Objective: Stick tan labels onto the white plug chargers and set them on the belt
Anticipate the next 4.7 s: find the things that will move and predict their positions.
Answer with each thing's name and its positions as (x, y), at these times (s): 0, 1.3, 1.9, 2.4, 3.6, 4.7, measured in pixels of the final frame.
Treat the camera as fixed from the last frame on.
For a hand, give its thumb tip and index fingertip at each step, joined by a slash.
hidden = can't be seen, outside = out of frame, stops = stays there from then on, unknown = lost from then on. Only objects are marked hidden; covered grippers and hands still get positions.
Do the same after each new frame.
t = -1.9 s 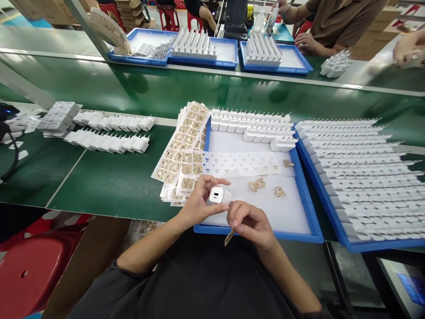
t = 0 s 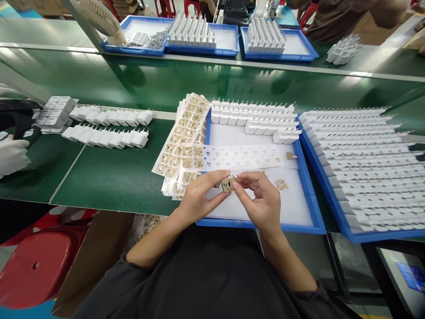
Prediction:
left hand: (228, 190)/(233, 174) (225, 188)/(223, 172) (226, 187)/(223, 171) (228, 190)/(227, 172) (226, 194)/(224, 175) (228, 191)/(223, 181)
right hand: (235, 184)/(236, 178) (228, 185)/(227, 172) (229, 187)/(225, 186) (234, 183)/(235, 181) (234, 180)/(228, 174) (234, 180)/(230, 178)

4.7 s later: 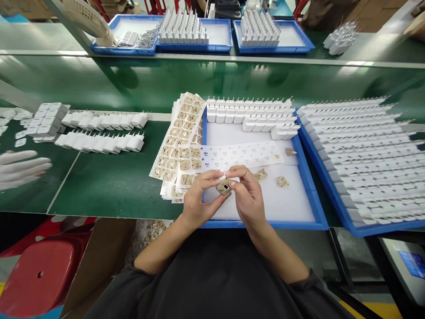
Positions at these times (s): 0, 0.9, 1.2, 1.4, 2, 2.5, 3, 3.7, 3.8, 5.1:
white plug charger: (224, 184) (154, 146) (145, 141) stops
tan label: (224, 187) (255, 177) hidden hidden hidden hidden hidden hidden hidden hidden
white label backing strip: (238, 156) (238, 156) (238, 156) (238, 156) (236, 161) (242, 158) (252, 160) (247, 161) (248, 161) (245, 158)
left hand: (227, 192)/(221, 183) (157, 155)/(150, 144) (149, 148)/(144, 143) (147, 148)/(140, 141) (190, 152)/(190, 150) (196, 150)/(196, 156) (211, 167)/(200, 170) (205, 163)/(200, 169) (204, 162)/(199, 169) (211, 160)/(214, 162)
right hand: (232, 181)/(228, 179) (261, 177)/(258, 174) (257, 174)/(252, 171) (236, 163)/(231, 159) (203, 147)/(203, 149) (201, 153)/(198, 157) (217, 155)/(216, 159) (219, 156)/(217, 157) (216, 153)/(216, 157) (225, 157)/(223, 155)

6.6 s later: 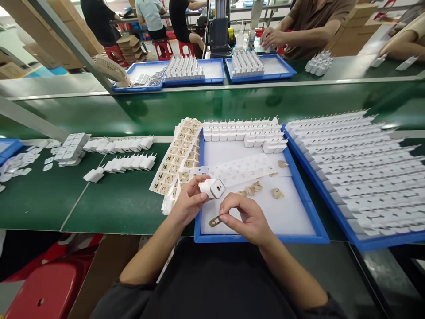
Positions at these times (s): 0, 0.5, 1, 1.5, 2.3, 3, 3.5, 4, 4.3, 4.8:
tan label: (215, 222) (223, 212) (219, 200) (217, 200) (216, 200) (210, 198) (212, 198) (213, 198) (210, 193) (214, 199)
white plug charger: (212, 189) (218, 197) (217, 199) (216, 199) (215, 198) (209, 197) (212, 196) (216, 195) (210, 192) (215, 197)
left hand: (209, 193)/(209, 177) (217, 209)/(213, 192) (221, 209)/(215, 190) (221, 209)/(215, 191) (220, 207)/(216, 191) (217, 204)/(213, 189) unknown
right hand: (221, 216)/(222, 217) (229, 206)/(230, 206) (225, 193)/(226, 194) (224, 194)/(225, 195) (221, 194)/(224, 194) (218, 193)/(218, 194) unknown

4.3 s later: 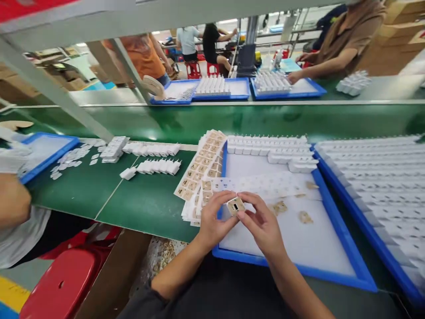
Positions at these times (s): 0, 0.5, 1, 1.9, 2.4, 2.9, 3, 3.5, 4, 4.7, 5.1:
tan label: (236, 206) (241, 214) (244, 212) (265, 213) (272, 210) (273, 209) (274, 209) hidden hidden hidden hidden
white plug charger: (234, 206) (241, 211) (243, 210) (211, 191) (178, 170) (180, 169) (180, 169) (180, 169) hidden hidden hidden
white plug charger: (128, 174) (128, 174) (128, 174) (128, 174) (128, 174) (129, 171) (129, 172) (138, 164) hidden hidden hidden
row of white plug chargers: (158, 167) (158, 167) (158, 167) (158, 167) (158, 167) (158, 167) (158, 167) (158, 167) (160, 166) (150, 164) (141, 163)
left hand: (241, 213)/(236, 196) (244, 214)/(244, 203) (241, 213)/(244, 204) (211, 194)/(206, 181) (180, 175)/(176, 170) (137, 173)/(135, 163) (130, 174)/(129, 166) (136, 162)/(135, 162) (136, 162)/(136, 161) (125, 158)/(124, 158) (115, 157)/(114, 158)
right hand: (241, 210)/(240, 198) (245, 206)/(243, 203) (237, 209)/(242, 204) (271, 215)/(267, 212) (277, 215)/(274, 208) unknown

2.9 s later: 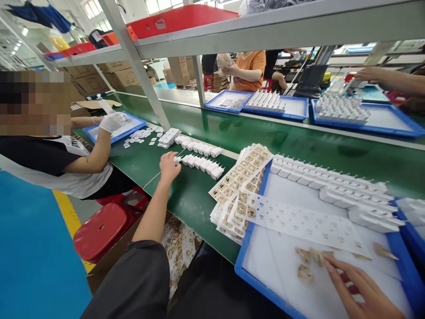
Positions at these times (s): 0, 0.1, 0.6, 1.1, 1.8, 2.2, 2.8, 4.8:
row of white plug chargers: (202, 166) (202, 166) (202, 166) (200, 164) (190, 159) (182, 156) (181, 155) (185, 158)
left hand: (181, 164)/(182, 155) (175, 163)/(176, 156) (181, 154)/(180, 154) (183, 154)/(182, 153) (175, 148)/(173, 148) (168, 145)/(166, 146) (166, 145)/(168, 145) (209, 184)/(208, 177)

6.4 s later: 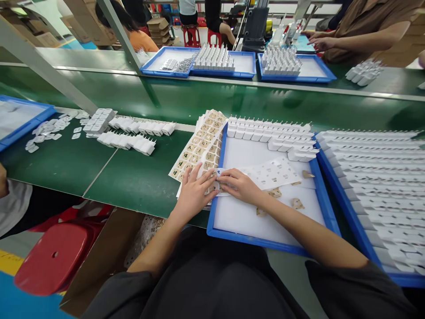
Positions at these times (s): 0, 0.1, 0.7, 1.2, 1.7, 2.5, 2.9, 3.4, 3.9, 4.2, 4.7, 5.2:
tan label: hidden hidden hidden (273, 198) (263, 222) (253, 203) (251, 201) (248, 201) (245, 201) (243, 196) (244, 202) (244, 202)
white plug charger: hidden hidden hidden (279, 141) (245, 189) (245, 201) (244, 199) (244, 200) (244, 199) (242, 194) (244, 199) (243, 200)
left hand: (217, 190)/(219, 177) (217, 190)/(218, 177) (221, 168)/(226, 159) (275, 148)/(283, 142) (247, 200)/(242, 179) (241, 209)/(241, 192) (241, 210)/(242, 193) (241, 210)/(243, 193) (241, 208)/(243, 193) (240, 205)/(234, 187) (240, 205)/(240, 209) (241, 210)/(234, 200)
right hand: (222, 186)/(215, 182) (221, 186)/(216, 184) (258, 201)/(254, 204) (278, 201)/(275, 202) (268, 215)/(269, 216) (261, 199)/(262, 199) (260, 197)/(260, 197) (256, 197)/(258, 196) (248, 196)/(251, 192) (243, 200)/(245, 186) (247, 195)/(247, 193) (250, 198)/(248, 197)

